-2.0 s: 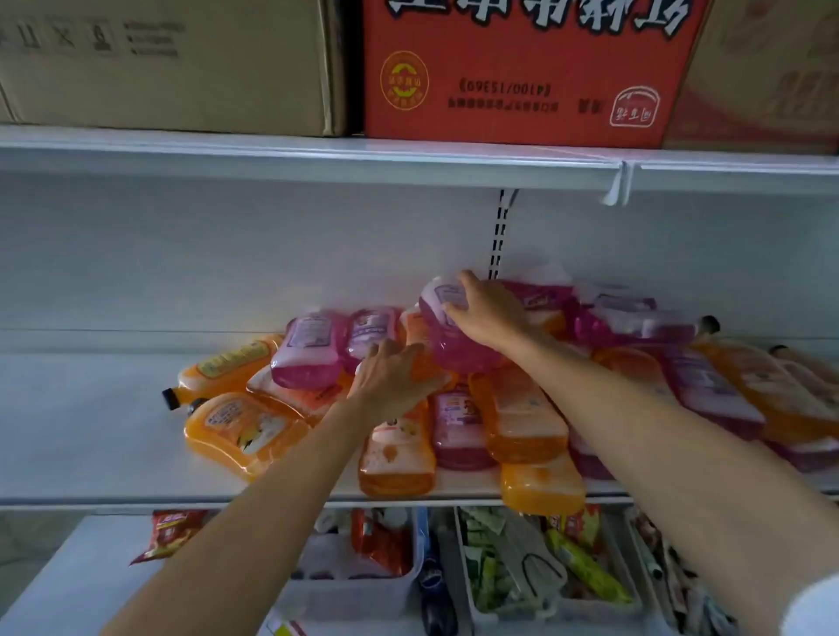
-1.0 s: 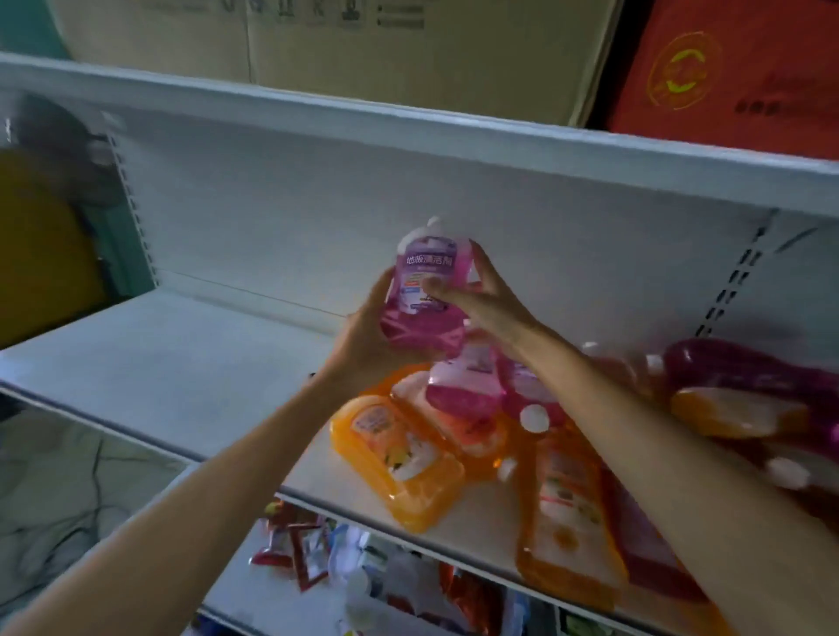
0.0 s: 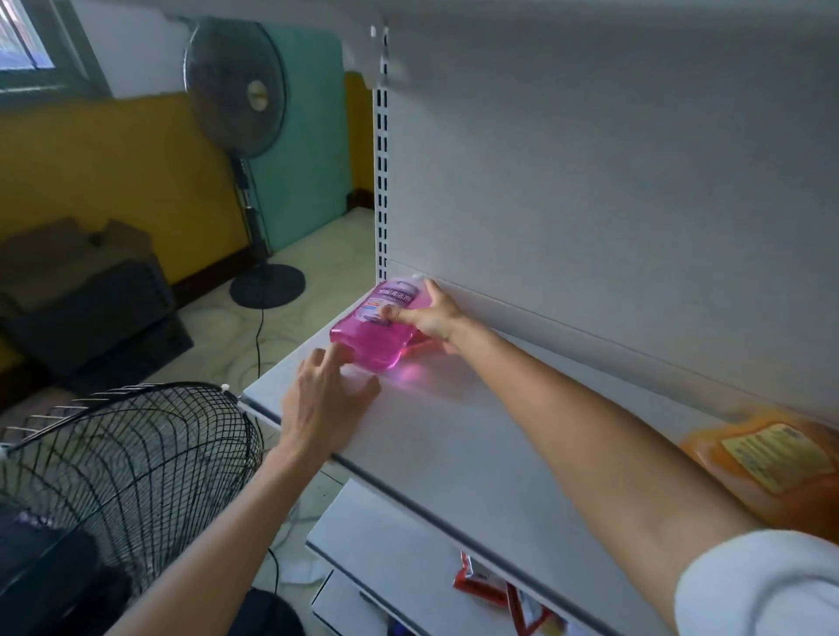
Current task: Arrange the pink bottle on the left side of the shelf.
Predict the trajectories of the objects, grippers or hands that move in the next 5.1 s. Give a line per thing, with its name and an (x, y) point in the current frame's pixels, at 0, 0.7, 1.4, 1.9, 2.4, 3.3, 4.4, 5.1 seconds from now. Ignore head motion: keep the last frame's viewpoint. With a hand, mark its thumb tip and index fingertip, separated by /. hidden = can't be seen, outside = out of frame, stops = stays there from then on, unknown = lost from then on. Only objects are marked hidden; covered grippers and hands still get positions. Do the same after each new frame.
pink bottle with white cap: outside outside outside (684, 386) (475, 348) (451, 333) stops
pink bottle with white cap: outside outside outside outside outside outside outside (789, 407)
left hand: (374, 378)/(354, 357) (822, 478)/(801, 431) outside (699, 497)/(706, 366) (429, 420)/(409, 379) (607, 419)/(585, 358) outside outside/(781, 381)
right hand: (362, 308)/(413, 274) (829, 345)/outside outside (717, 393)/(733, 330) (470, 360)/(508, 307) (709, 352)/(740, 310) outside (826, 438)/outside

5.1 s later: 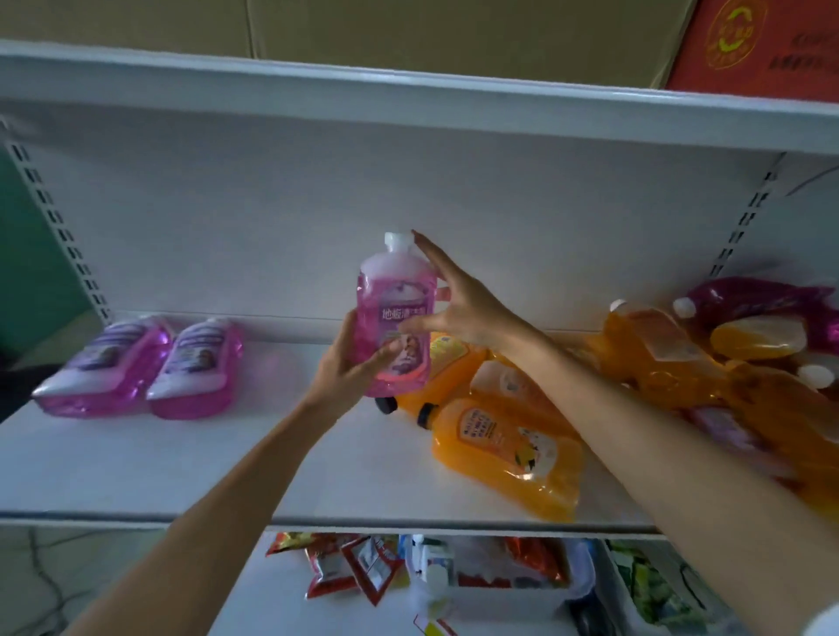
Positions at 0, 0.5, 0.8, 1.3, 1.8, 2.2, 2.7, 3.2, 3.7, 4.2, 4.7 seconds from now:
pink bottle with white cap: (396, 319) (283, 358) (287, 357) (276, 375) (272, 365) stops
pink bottle with white cap: (754, 302) (754, 302) (754, 302) (754, 302) (754, 302) (754, 302) (727, 298) (710, 287) (595, 258) (374, 316) (338, 353)
left hand: (409, 343)/(386, 304) (264, 400)/(239, 365) (225, 431)/(206, 376) (211, 436)/(191, 384) (357, 376)/(359, 342) (578, 359)/(581, 329) (716, 333)/(718, 319) (679, 325)/(681, 300) (624, 285)/(570, 236) (389, 347)/(345, 291) (295, 421)/(286, 380)
right hand: (398, 328)/(413, 233) (263, 359)/(289, 296) (263, 340)/(298, 301) (270, 342)/(304, 346) (421, 310)/(441, 276) (652, 297)/(670, 267) (743, 305)/(744, 280) (716, 302)/(709, 268) (617, 219)/(620, 207) (370, 307)/(381, 269) (333, 335)/(340, 313)

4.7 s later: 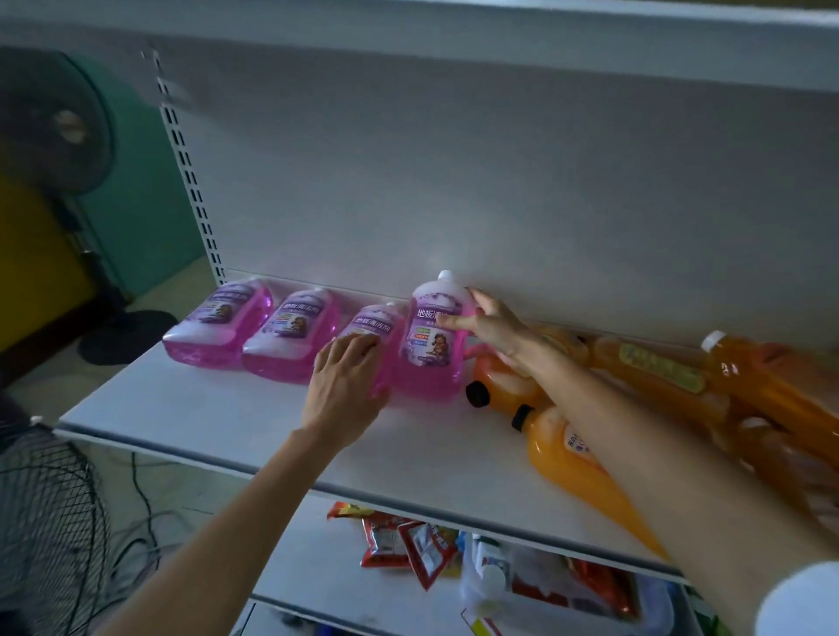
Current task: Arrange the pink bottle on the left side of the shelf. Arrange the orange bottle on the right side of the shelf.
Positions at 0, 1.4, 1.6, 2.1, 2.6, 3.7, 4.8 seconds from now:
pink bottle with white cap: (434, 337) (427, 360) (427, 360) (427, 360) hidden hidden hidden
orange bottle with white cap: (780, 383) (780, 383) (773, 390) (785, 362) outside outside outside
left hand: (387, 400)/(381, 357) (737, 409)/(727, 371) (780, 426)/(768, 386) (790, 418)/(776, 392) outside outside outside
right hand: (434, 319)/(441, 297) (807, 351)/(818, 313) (795, 385)/(805, 346) (786, 397)/(837, 336) outside outside outside

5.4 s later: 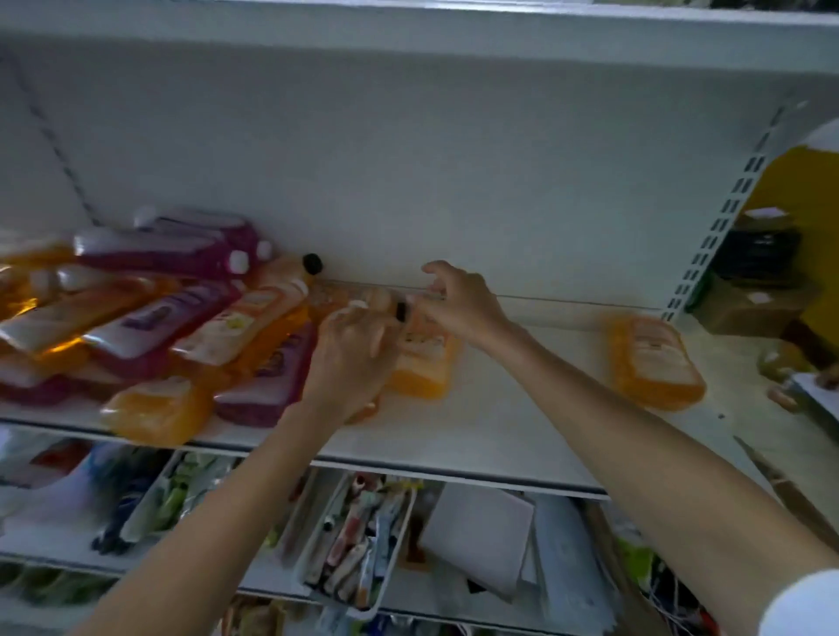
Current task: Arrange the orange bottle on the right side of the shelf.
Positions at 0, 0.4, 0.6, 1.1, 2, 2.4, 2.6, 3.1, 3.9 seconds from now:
orange bottle with white cap: (354, 367) (343, 355) (341, 324) (495, 306) (568, 345) (579, 352) stops
left hand: (404, 331)/(401, 327) (364, 407)/(306, 318) (364, 385)/(302, 299) (502, 372)/(468, 285) (548, 404)/(540, 335) (579, 414)/(571, 345) (581, 412)/(575, 342) (396, 330)/(401, 311) (239, 381)/(219, 296)
right hand: (407, 293)/(422, 264) (306, 344)/(334, 302) (321, 321)/(339, 258) (484, 312)/(517, 235) (560, 330)/(573, 300) (581, 337)/(591, 312) (584, 339)/(591, 310) (431, 309)/(434, 280) (206, 300)/(273, 278)

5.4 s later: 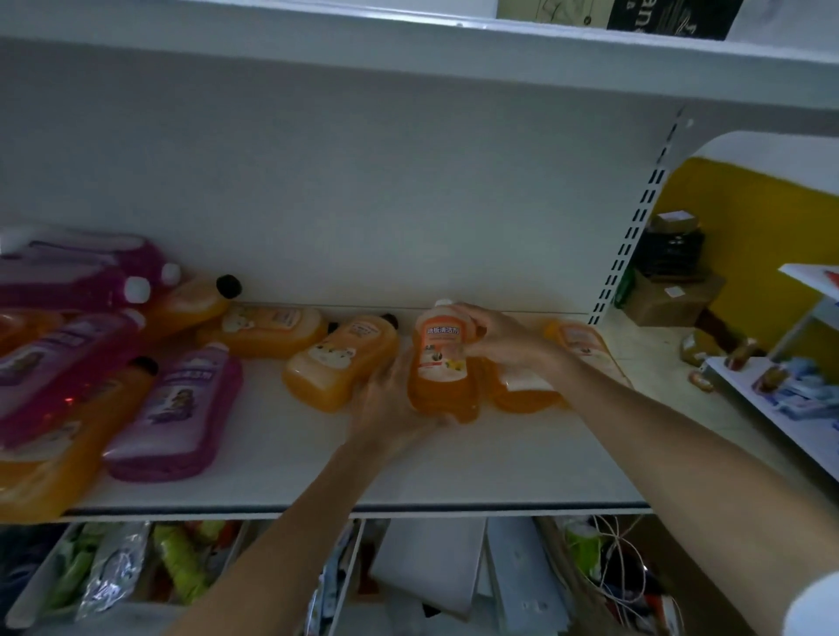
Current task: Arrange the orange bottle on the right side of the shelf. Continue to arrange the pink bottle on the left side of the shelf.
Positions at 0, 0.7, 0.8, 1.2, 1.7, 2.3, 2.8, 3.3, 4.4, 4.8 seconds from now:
pink bottle with white cap: (177, 413) (177, 413) (177, 413) (177, 413) (144, 372) outside outside outside outside outside
left hand: (460, 410)/(414, 332) (449, 398)/(412, 333) (421, 397)/(406, 340) (181, 390)/(192, 362) (146, 423)/(103, 349) outside outside outside outside outside
right hand: (436, 354)/(442, 310) (438, 337)/(439, 329) (429, 334)/(430, 315) (232, 323)/(254, 300) (128, 351)/(155, 306) outside outside outside outside outside

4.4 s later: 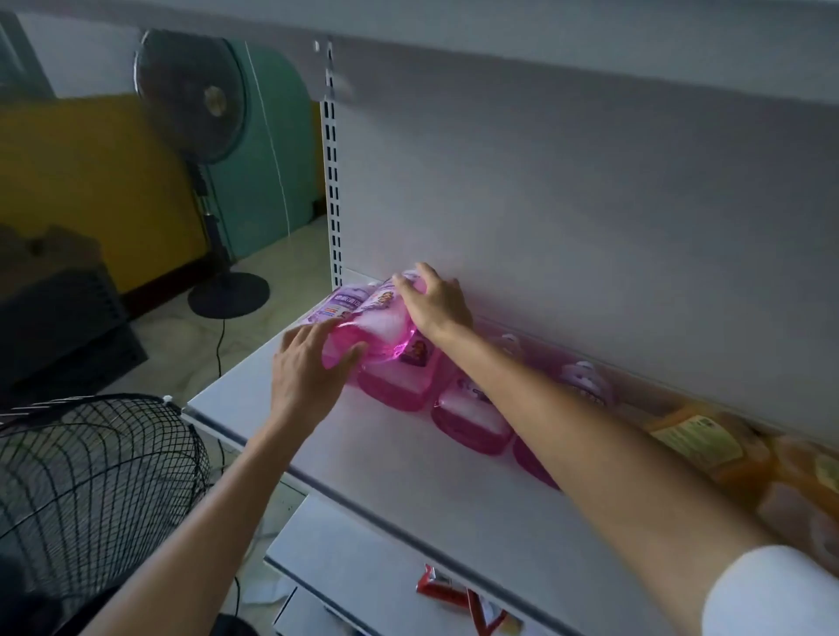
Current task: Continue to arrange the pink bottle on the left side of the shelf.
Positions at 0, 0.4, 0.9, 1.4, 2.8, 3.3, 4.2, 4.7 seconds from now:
pink bottle with white cap: (378, 321) (383, 315) (384, 317) (362, 311) hidden hidden (372, 314) (372, 314)
pink bottle with white cap: hidden hidden hidden hidden outside outside (761, 427) (465, 359)
left hand: (361, 339)/(342, 309) (364, 351)/(338, 308) (374, 350)/(329, 308) (366, 362)/(313, 307) outside outside (597, 452)/(603, 383) (432, 409)/(406, 396)
right hand: (394, 275)/(417, 265) (402, 284)/(422, 272) (369, 324)/(410, 274) (359, 341)/(399, 287) outside outside (647, 379)/(657, 293) (451, 316)/(468, 299)

